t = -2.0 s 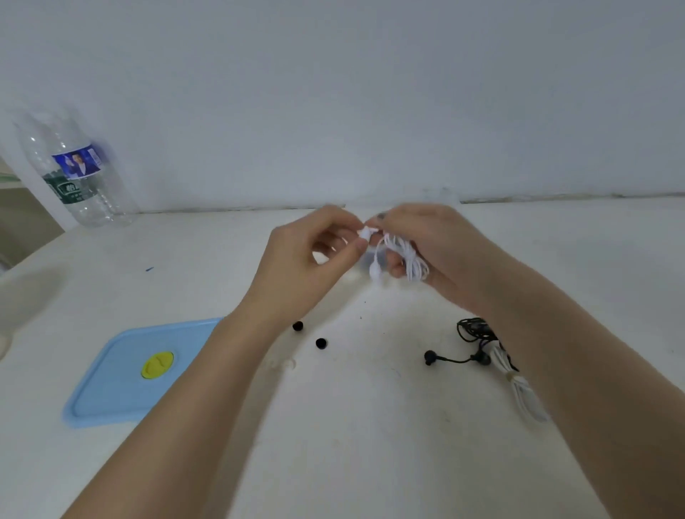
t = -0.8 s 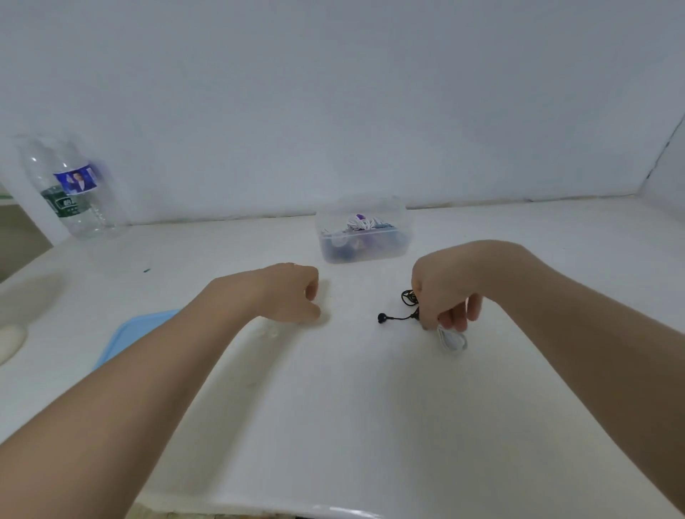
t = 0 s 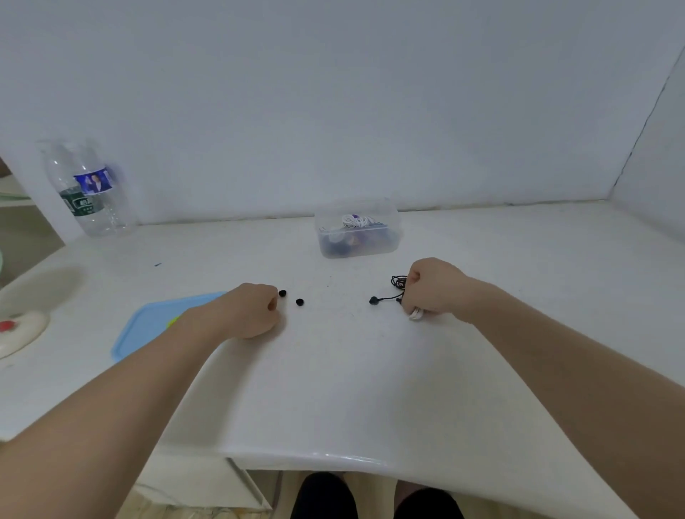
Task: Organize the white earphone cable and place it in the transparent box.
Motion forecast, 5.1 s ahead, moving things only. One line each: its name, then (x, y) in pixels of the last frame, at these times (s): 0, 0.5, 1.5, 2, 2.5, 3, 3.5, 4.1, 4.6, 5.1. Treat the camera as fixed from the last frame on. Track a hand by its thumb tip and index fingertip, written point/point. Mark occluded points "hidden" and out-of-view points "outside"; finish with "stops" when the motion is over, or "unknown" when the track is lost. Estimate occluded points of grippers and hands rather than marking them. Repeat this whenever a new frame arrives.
white coiled earphones: (417, 312) (423, 300) (431, 264) (399, 261) (383, 262) (383, 262) (383, 258) (391, 258) (402, 269) (403, 270)
black earphones: (397, 286) (407, 300) (398, 266) stops
translucent white ear tip: hidden hidden hidden hidden hidden hidden hidden (344, 248) (304, 245) (266, 243)
left hand: (269, 308)/(265, 315) (339, 277)/(332, 285) (371, 256)/(372, 258) (361, 253)/(361, 255) (346, 245)/(345, 246) (345, 244)/(345, 247) (346, 252)/(342, 260) (342, 250)/(341, 250) (317, 232)/(322, 230) (264, 244)/(269, 242)
right hand: (416, 310)/(414, 297) (412, 302)/(407, 287) (410, 237)/(410, 232) (385, 229)/(386, 221) (362, 258)/(364, 260) (359, 253)/(368, 263) (362, 250)/(375, 259) (373, 253)/(367, 251) (379, 240)/(376, 238) (378, 244)/(373, 243)

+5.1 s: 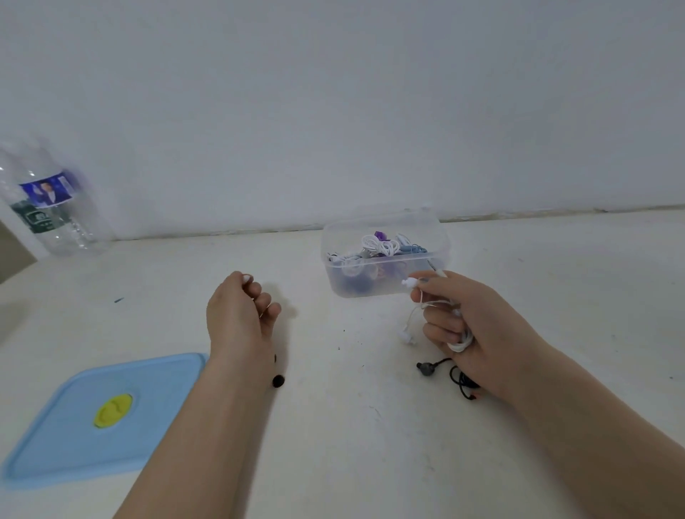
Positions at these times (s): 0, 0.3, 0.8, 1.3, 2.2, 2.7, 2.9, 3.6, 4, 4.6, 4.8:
white coiled earphones: (449, 319) (450, 318) (466, 304) (502, 280) (474, 308) (465, 317) (453, 311) (445, 305) (457, 320) stops
translucent white ear tip: (248, 279) (214, 287) hidden hidden hidden hidden (387, 297) (396, 299) (402, 299) (410, 299) (408, 299)
left hand: (246, 280)/(251, 281) (220, 295)/(217, 290) (286, 275)/(302, 270) (392, 325)/(390, 336) (412, 307)/(415, 313) (376, 293)/(387, 293) (380, 305)/(396, 293) (389, 307)/(398, 295) (392, 304)/(401, 296) (402, 302)/(408, 294) (401, 303)/(409, 296)
right hand: (414, 286)/(406, 284) (410, 286)/(403, 283) (441, 266)/(437, 260) (480, 235)/(476, 232) (438, 276)/(437, 271) (417, 289)/(419, 287) (415, 292)/(409, 292) (414, 294)/(410, 298) (412, 297)/(410, 298) (418, 296)/(423, 299) (416, 297)/(425, 299)

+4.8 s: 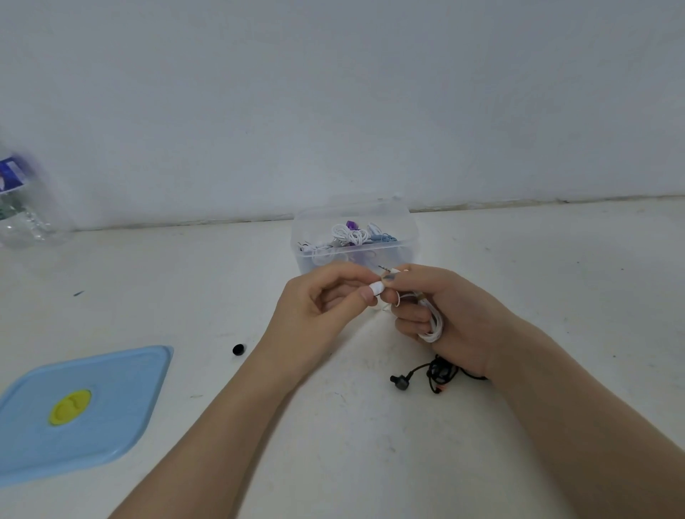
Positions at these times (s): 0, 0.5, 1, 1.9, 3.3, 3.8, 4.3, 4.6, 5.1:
white coiled earphones: (427, 310) (427, 310) (431, 306) (399, 304) (406, 301) (409, 296) (414, 290) (419, 298) (429, 306)
translucent white ear tip: (376, 288) (376, 286) (388, 265) hidden hidden hidden hidden hidden hidden
left hand: (370, 291)/(378, 285) (368, 288)/(379, 281) (379, 323)/(393, 282) (369, 293)/(360, 280) (364, 287)/(368, 285) (369, 295)/(370, 287) (369, 296)/(376, 284) (368, 293)/(377, 282) (365, 298)/(373, 291)
right hand: (385, 286)/(393, 287) (384, 285)/(391, 286) (394, 268)/(392, 269) (369, 280)/(377, 303) (385, 282)/(401, 297) (387, 283)/(376, 278) (383, 285)/(386, 286) (385, 288)/(387, 284) (384, 294)/(390, 288)

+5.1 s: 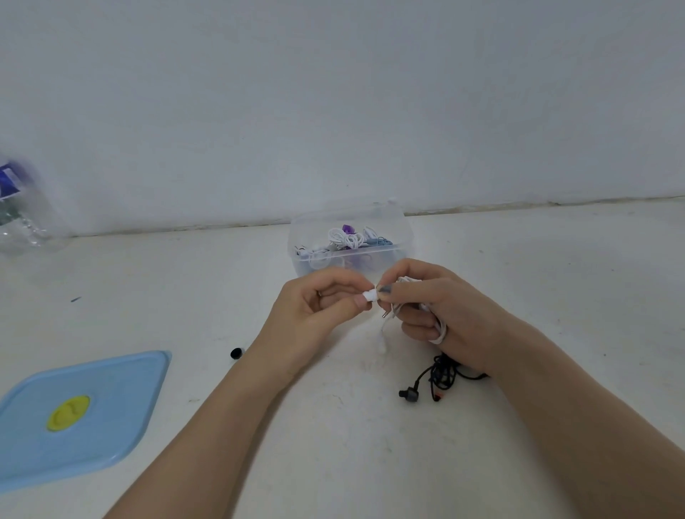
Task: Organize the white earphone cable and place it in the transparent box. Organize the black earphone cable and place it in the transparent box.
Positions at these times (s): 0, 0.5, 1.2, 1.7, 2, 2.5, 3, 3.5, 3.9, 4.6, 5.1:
white coiled earphones: (424, 308) (427, 312) (429, 314) (426, 306) (406, 229) (386, 237) (357, 241) (352, 246) stops
black earphones: (443, 372) (443, 372) (443, 372) (443, 372) (443, 372) (443, 372) (443, 372) (443, 372) (443, 372) (443, 409) (419, 349)
black ear tip: hidden hidden hidden hidden hidden (253, 379) (253, 379) (253, 379) hidden hidden (359, 310)
translucent white ear tip: (369, 295) (371, 293) (373, 292) (371, 285) (368, 204) hidden hidden hidden hidden hidden hidden
left hand: (361, 301)/(369, 294) (364, 292)/(374, 288) (370, 291)/(379, 289) (356, 275)/(366, 277) (332, 243)/(339, 234) (359, 232)/(352, 230) (346, 238)/(341, 239) (312, 239)/(328, 234) (251, 379)/(261, 373) (361, 351)/(368, 347) (359, 316)/(368, 310)
right hand: (380, 297)/(386, 291) (378, 295)/(384, 290) (381, 296)/(387, 292) (380, 284)/(386, 281) (379, 210)/(383, 202) (366, 201)/(366, 200) (365, 220)/(352, 219) (421, 272)/(402, 268) (455, 416)/(426, 388) (438, 432)/(428, 417) (377, 314)/(377, 311)

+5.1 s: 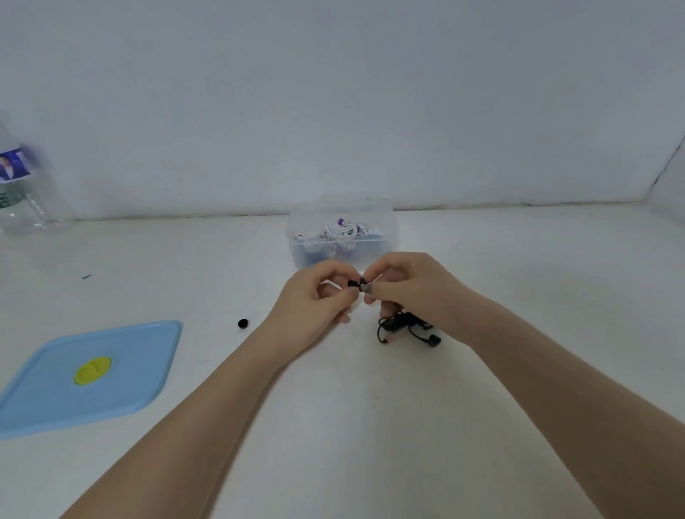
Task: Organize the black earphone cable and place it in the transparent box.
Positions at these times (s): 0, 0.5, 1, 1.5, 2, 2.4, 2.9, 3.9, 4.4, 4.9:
black earphones: (402, 320) (381, 321) (373, 317) (364, 317) (364, 321) (370, 323) (370, 322) (375, 323) (368, 325) (368, 325)
left hand: (352, 291)/(359, 285) (349, 286)/(353, 278) (349, 284)/(350, 278) (343, 276)/(348, 279) (339, 279)/(346, 279) (341, 280)/(347, 276) (340, 284)/(347, 275) (337, 282)/(345, 280) stops
right hand: (367, 287)/(367, 285) (367, 277)/(353, 274) (362, 276)/(351, 273) (357, 283)/(344, 275) (356, 282)/(347, 274) (358, 278)/(355, 270) (357, 277)/(353, 273) (357, 280)/(354, 276) (356, 285)/(352, 284) (354, 287)/(351, 285)

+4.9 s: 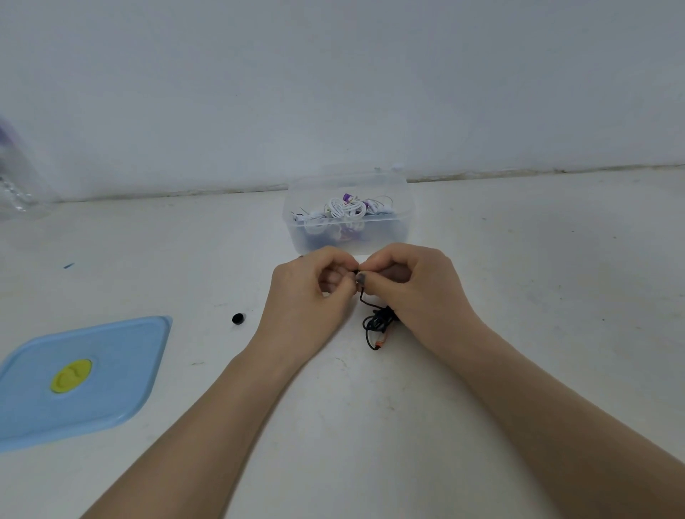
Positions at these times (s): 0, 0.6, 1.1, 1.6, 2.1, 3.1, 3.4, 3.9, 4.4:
black ear tip: (355, 273) (364, 264) (363, 266) (362, 268) (367, 271) (367, 270) (373, 274) (370, 269) (365, 274)
left hand: (343, 277)/(358, 271) (357, 273)/(364, 259) (358, 272)/(366, 263) (356, 273)/(361, 266) (355, 279)/(366, 266) (360, 278)/(363, 267) (372, 286)/(365, 273) (366, 282)/(359, 268) (358, 285)/(344, 279)
right hand: (364, 277)/(360, 276) (381, 259)/(370, 258) (379, 263)/(372, 254) (376, 275)/(374, 266) (379, 269)/(379, 257) (378, 272)/(378, 267) (382, 277)/(380, 271) (383, 271)/(376, 265) (374, 274)/(371, 271)

